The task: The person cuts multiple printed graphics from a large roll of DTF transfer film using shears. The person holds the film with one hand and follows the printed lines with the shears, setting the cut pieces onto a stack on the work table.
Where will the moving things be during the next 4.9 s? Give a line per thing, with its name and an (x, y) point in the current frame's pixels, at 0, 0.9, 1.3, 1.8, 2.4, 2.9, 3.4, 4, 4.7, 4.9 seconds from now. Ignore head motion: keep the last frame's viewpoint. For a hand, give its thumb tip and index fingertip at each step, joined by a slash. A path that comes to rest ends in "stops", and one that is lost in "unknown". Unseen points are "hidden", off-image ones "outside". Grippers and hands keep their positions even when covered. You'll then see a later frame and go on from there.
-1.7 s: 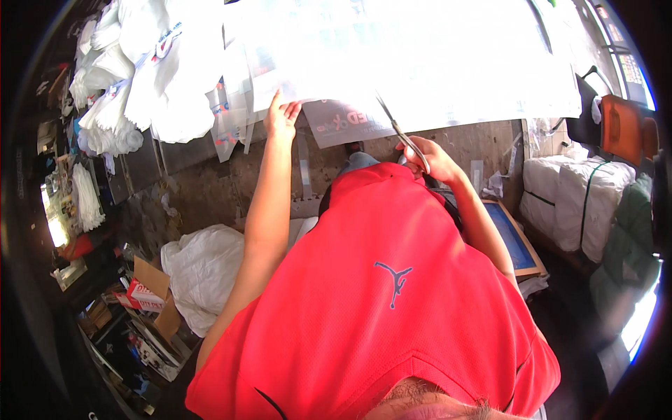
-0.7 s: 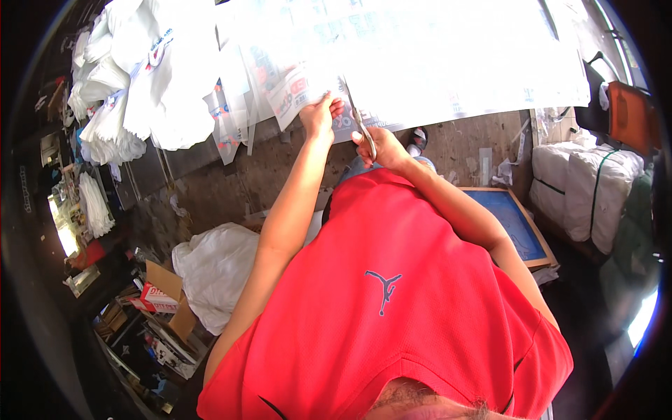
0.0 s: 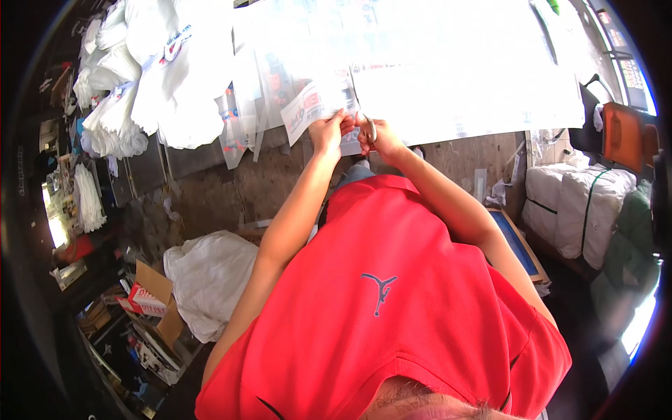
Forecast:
metal shears: (361, 111) (424, 106) (475, 139) (475, 139) (474, 136) (485, 143) (531, 147) (489, 132) (456, 139) (457, 126)
printed DepEd transfer film piece: (317, 103) (350, 108) (375, 97) (371, 97) (371, 97) (386, 87) (477, 40) hidden hidden hidden
printed DepEd transfer film piece: hidden hidden hidden hidden hidden hidden hidden (375, 91) (390, 82) (387, 88)
left hand: (341, 106)/(346, 111) (381, 105)/(382, 109) (407, 90)/(407, 95) (401, 91)/(401, 97) (403, 91)/(401, 96) (418, 82)/(418, 87) (500, 54)/(494, 59) (344, 95)/(324, 101) (350, 82)/(344, 76) (345, 92)/(339, 85)
right hand: (357, 116)/(358, 131) (415, 124)/(418, 125) (485, 143)/(472, 160) (485, 140)/(467, 156) (485, 137)/(466, 152) (495, 154)/(483, 164) (531, 159)/(518, 161) (493, 145)/(485, 149) (474, 136)/(455, 160) (469, 126)/(450, 142)

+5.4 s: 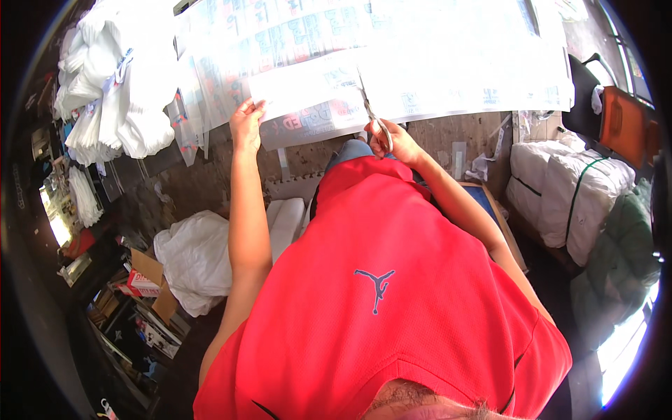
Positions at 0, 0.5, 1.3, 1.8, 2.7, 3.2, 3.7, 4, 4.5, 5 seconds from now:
metal shears: (371, 113) (369, 113) (368, 108) (367, 100) (354, 78) (497, 81) (514, 93) (498, 96) (464, 101) (447, 96)
printed DepEd transfer film piece: (307, 84) (306, 85) (312, 82) (312, 79) (306, 74) outside outside stops
printed DepEd transfer film piece: hidden hidden hidden hidden hidden hidden (389, 57) (384, 62) (386, 55) (375, 65)
left hand: (264, 100)/(261, 93) (261, 99)/(258, 90) (280, 95)/(274, 99) (344, 76)/(347, 80) (339, 75)/(341, 82) outside (375, 52)/(356, 62) (355, 73)/(337, 85) (356, 62)/(352, 63) (344, 74)/(341, 75)
right hand: (372, 121)/(368, 131) (370, 118)/(368, 132) (365, 126)/(370, 136) (368, 115)/(367, 126) (351, 84)/(357, 96) (489, 90)/(482, 103) (518, 110)/(510, 119) (502, 106)/(497, 119) (475, 105)/(459, 122) (448, 109)/(449, 121)

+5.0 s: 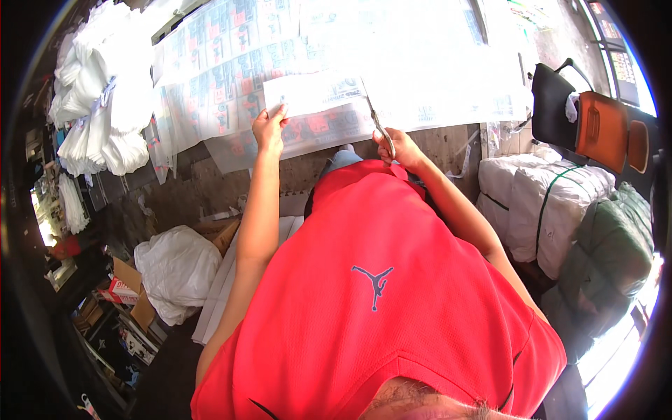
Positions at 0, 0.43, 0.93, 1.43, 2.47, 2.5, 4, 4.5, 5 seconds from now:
metal shears: (375, 118) (371, 113) (365, 105) (358, 101) (498, 97) (497, 98) (451, 108) (451, 106) (449, 102)
printed DepEd transfer film piece: (313, 92) (317, 93) (315, 90) (308, 90) (379, 77) (379, 78) (336, 94) stops
printed DepEd transfer film piece: hidden hidden hidden hidden (470, 87) (470, 87) (406, 72) stops
left hand: (283, 103)/(281, 104) (345, 95)/(357, 111) (348, 90)/(350, 93) (341, 92)/(341, 96) (419, 74)/(419, 81) (417, 75)/(417, 82) (425, 78)/(423, 83) stops
right hand: (373, 130)/(379, 142) (366, 132)/(375, 142) (360, 118)/(364, 130) (351, 109)/(356, 120) (493, 113)/(492, 115) (492, 114)/(490, 115) (449, 117)/(451, 133) (448, 114)/(454, 130) (444, 111)/(446, 123)

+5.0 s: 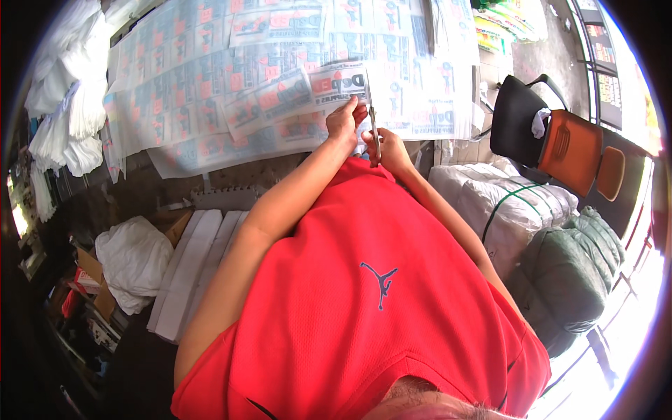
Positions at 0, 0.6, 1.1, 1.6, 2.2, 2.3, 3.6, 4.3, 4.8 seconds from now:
metal shears: (373, 119) (368, 105) (377, 85) (363, 59) (322, 62) (317, 60) (399, 47) (479, 121) (462, 33)
printed DepEd transfer film piece: (276, 26) (276, 26) (276, 26) (276, 26) (276, 26) (276, 26) (305, 26) outside (462, 17)
printed DepEd transfer film piece: (269, 103) (269, 103) (269, 103) (269, 103) (246, 104) (247, 103) (306, 30) outside (462, 17)
printed DepEd transfer film piece: (335, 87) (331, 85) (331, 99) (324, 89) (295, 88) (292, 88) (312, 32) outside (462, 17)
left hand: (355, 94)/(356, 97) (346, 98)/(351, 106) (357, 103)/(360, 111) (247, 93)/(224, 95) (249, 109)/(226, 101) (251, 109)/(227, 101) (273, 34)/(277, 3) outside (414, 32)/(401, 30)
right hand: (363, 129)/(368, 141) (356, 110)/(362, 125) (362, 92)/(373, 86) (357, 82)/(363, 70) (316, 86)/(328, 75) (311, 85)/(324, 73) (380, 51)/(397, 50) (467, 124)/(483, 117) (468, 61)/(473, 47)

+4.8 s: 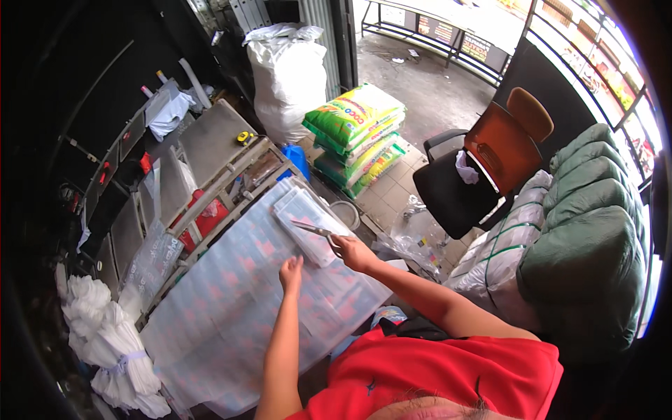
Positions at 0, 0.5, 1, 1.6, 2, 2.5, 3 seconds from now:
left hand: (303, 255)/(299, 258) (260, 415)/(267, 418) outside outside outside outside outside
right hand: (341, 246)/(336, 232) (309, 247)/(307, 239) (159, 385)/(158, 384) outside outside outside outside

